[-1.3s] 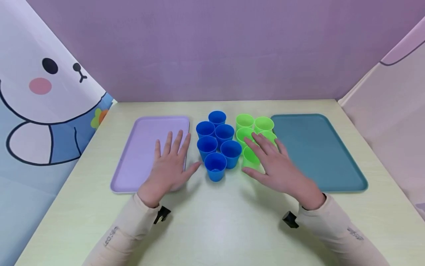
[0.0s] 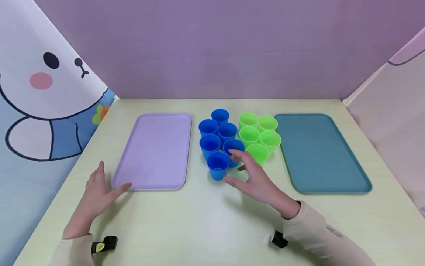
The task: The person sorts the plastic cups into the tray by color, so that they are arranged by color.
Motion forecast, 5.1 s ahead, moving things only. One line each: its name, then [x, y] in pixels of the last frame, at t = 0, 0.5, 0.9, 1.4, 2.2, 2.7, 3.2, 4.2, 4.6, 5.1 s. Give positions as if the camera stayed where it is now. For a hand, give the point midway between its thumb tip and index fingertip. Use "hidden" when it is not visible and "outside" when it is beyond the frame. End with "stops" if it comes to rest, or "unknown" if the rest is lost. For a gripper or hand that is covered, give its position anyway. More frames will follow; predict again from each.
blue plastic cup: [218, 165] [218, 165] [215, 165] [212, 166] [205, 168] [189, 163] [167, 156] [143, 147] [139, 150] [132, 152]
right hand: [226, 164] [221, 164] [217, 162] [211, 163] [205, 164] [188, 161] [166, 154] [140, 144] [135, 145] [129, 148]

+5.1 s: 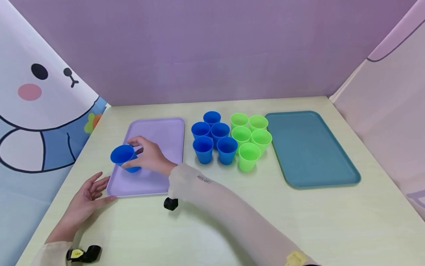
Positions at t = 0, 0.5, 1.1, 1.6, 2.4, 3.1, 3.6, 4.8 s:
right hand: [122, 153] [122, 156] [122, 156] [125, 155] [139, 152] [158, 152] [175, 152] [206, 149]

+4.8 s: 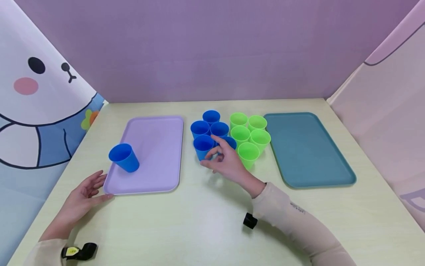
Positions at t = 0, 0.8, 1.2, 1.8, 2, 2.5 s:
right hand: [205, 148] [203, 136] [201, 138] [201, 140] stops

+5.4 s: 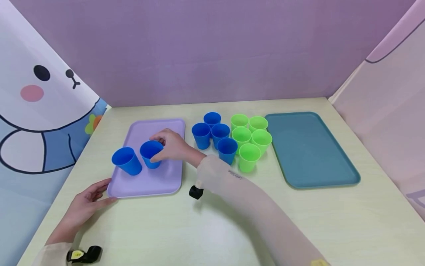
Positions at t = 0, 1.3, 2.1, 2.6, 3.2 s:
right hand: [147, 150] [140, 153] [144, 149] [155, 143] [177, 130]

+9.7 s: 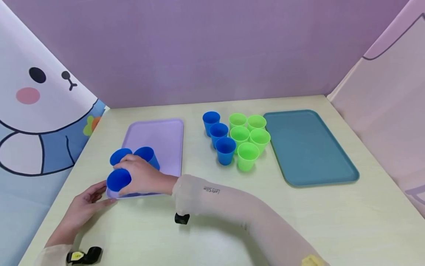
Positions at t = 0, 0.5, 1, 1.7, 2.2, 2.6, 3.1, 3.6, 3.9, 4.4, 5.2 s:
right hand: [112, 181] [110, 177] [112, 176] [118, 158] [138, 137] [156, 123] [182, 112] [199, 108] [205, 109] [205, 115] [205, 115]

